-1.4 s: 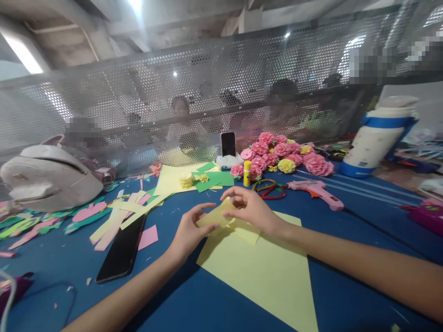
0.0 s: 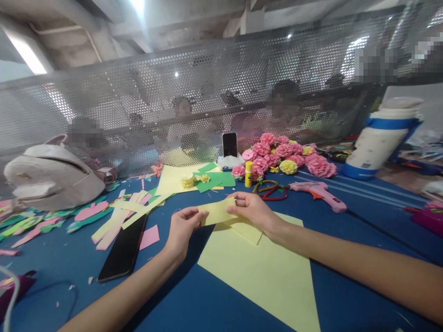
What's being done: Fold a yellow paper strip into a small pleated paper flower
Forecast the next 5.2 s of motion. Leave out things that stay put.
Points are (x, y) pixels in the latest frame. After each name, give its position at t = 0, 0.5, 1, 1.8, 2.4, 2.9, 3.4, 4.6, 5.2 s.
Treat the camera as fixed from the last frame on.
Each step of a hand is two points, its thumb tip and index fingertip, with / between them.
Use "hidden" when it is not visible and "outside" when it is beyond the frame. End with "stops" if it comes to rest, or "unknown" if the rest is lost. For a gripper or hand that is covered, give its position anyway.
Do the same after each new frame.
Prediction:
yellow paper piece: (217, 212) (215, 210) (217, 213) (217, 215) (215, 215) (214, 216) (215, 222) (214, 252) (211, 241)
yellow paper rectangle: hidden hidden hidden hidden hidden hidden hidden (233, 246) (236, 235)
left hand: (208, 210)/(206, 212) (204, 208)/(201, 209) (206, 212)/(203, 213) (205, 213)/(202, 214) (203, 212)/(199, 214) (206, 213)/(206, 209) (207, 214)/(207, 208) (218, 235)/(221, 241) (215, 223)/(209, 234)
right hand: (225, 211)/(227, 201) (227, 203)/(232, 206) (228, 205)/(234, 207) (227, 209)/(241, 219) (228, 212)/(240, 229) (232, 212)/(228, 211) (228, 222)/(230, 219) (222, 230)/(226, 239) (223, 219)/(232, 227)

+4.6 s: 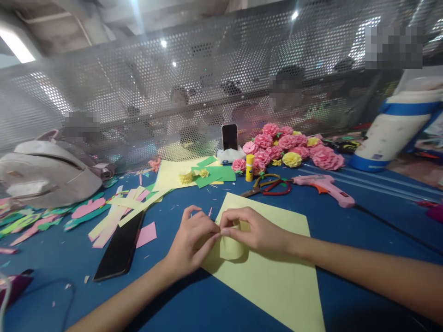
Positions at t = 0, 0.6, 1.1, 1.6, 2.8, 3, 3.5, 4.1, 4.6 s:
yellow paper piece: (212, 253) (209, 241) (203, 230) (220, 236) (214, 221) (215, 221) (218, 222) (220, 224) (221, 228)
yellow paper rectangle: (232, 247) (235, 234) (241, 214) hidden hidden hidden hidden hidden hidden
left hand: (216, 234)/(219, 240) (213, 222)/(207, 233) (205, 211)/(203, 218) (218, 218)/(216, 210) (215, 217)/(209, 222) (215, 217)/(208, 224) (217, 220)/(212, 225) (215, 219)/(213, 224) (217, 224)/(215, 229)
right hand: (221, 230)/(225, 239) (221, 217)/(231, 226) (228, 200)/(231, 206) (222, 213)/(225, 216) (220, 220)/(227, 220) (218, 223)/(223, 221) (219, 224)/(226, 218) (220, 214)/(231, 222) (222, 215)/(238, 224)

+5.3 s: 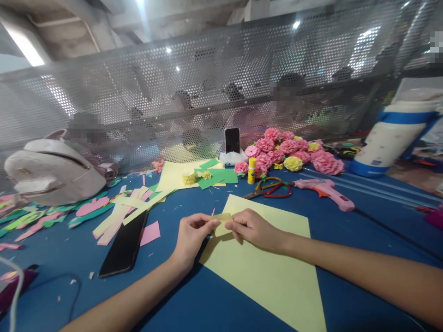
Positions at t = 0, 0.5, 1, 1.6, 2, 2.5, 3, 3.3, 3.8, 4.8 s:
yellow paper piece: (223, 225) (228, 234) (230, 235) (222, 229) (217, 236) (223, 229) (222, 228) (222, 227) (223, 227) (220, 224)
left hand: (220, 220)/(217, 225) (227, 228)/(223, 233) (226, 228)/(221, 233) (219, 216)/(211, 221) (220, 219)/(217, 215) (220, 218)/(225, 221) (224, 223)/(218, 230) (224, 223)/(219, 230) (221, 223)/(219, 229) (218, 221)/(218, 229)
right hand: (223, 224)/(239, 246) (224, 223)/(240, 246) (229, 216)/(246, 246) (230, 220)/(232, 229) (234, 227)/(227, 241) (227, 222)/(224, 222) (225, 222)/(223, 215) (226, 223)/(225, 217) (225, 222)/(231, 222) (224, 219)/(235, 227)

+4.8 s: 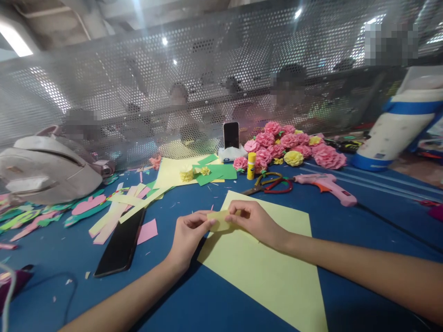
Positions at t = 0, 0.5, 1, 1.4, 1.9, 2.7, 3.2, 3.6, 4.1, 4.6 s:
yellow paper piece: (219, 221) (217, 219) (217, 223) (218, 229) (215, 233) (213, 243) (216, 234) (216, 230) (215, 220) (202, 213)
small yellow paper square: hidden hidden hidden hidden (237, 239) (238, 243) (233, 230) (234, 225) (231, 212) (228, 208)
left hand: (216, 219)/(216, 227) (213, 215)/(213, 224) (219, 220)/(208, 218) (218, 216)/(210, 226) (220, 226)/(218, 223) (221, 230)/(220, 238) (217, 222)/(216, 230) (217, 219)/(213, 226) (213, 214)/(204, 224) (199, 207)/(200, 208)
right hand: (223, 217)/(234, 224) (220, 223)/(234, 227) (227, 213)/(222, 213) (225, 217)/(226, 221) (225, 223)/(227, 229) (224, 230)/(226, 236) (224, 221)/(227, 225) (224, 215)/(234, 220) (226, 213)/(233, 216) (226, 210)/(228, 211)

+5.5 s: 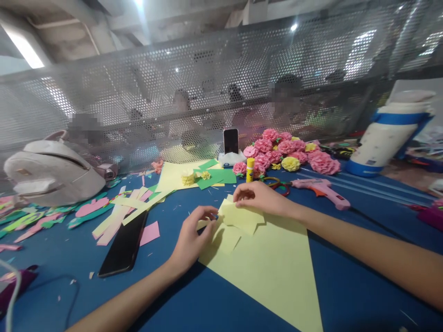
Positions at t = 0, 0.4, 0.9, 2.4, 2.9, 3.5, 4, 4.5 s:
yellow paper rectangle: (241, 215) (236, 217) (227, 217) (220, 218) (220, 222) stops
left hand: (212, 219)/(218, 212) (219, 217)/(216, 205) (228, 222)/(227, 211) (219, 220)/(218, 218) (218, 220)/(216, 208) (218, 219)/(218, 211) (220, 223)/(217, 215) (218, 220)/(214, 216)
right hand: (234, 205)/(235, 204) (228, 203)/(230, 201) (225, 217)/(220, 205) (222, 217)/(224, 206) (221, 220)/(223, 214) stops

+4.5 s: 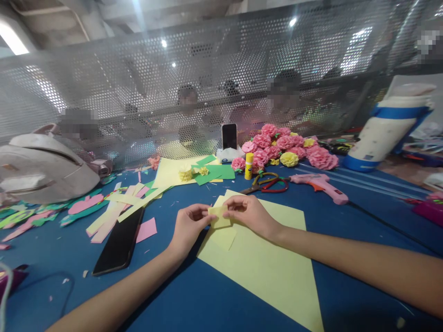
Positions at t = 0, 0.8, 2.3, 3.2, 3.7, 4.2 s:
yellow paper rectangle: (219, 218) (220, 219) (228, 218) (229, 222) (223, 212) (224, 213)
left hand: (217, 216)/(213, 211) (217, 215)/(212, 218) (219, 216)/(220, 225) (219, 215)/(218, 226) (212, 210)/(212, 220) (211, 207)/(213, 221)
right hand: (221, 214)/(223, 211) (222, 213)/(221, 212) (227, 201)/(232, 208) (224, 207)/(229, 215) (230, 196)/(234, 204) (227, 203)/(227, 206)

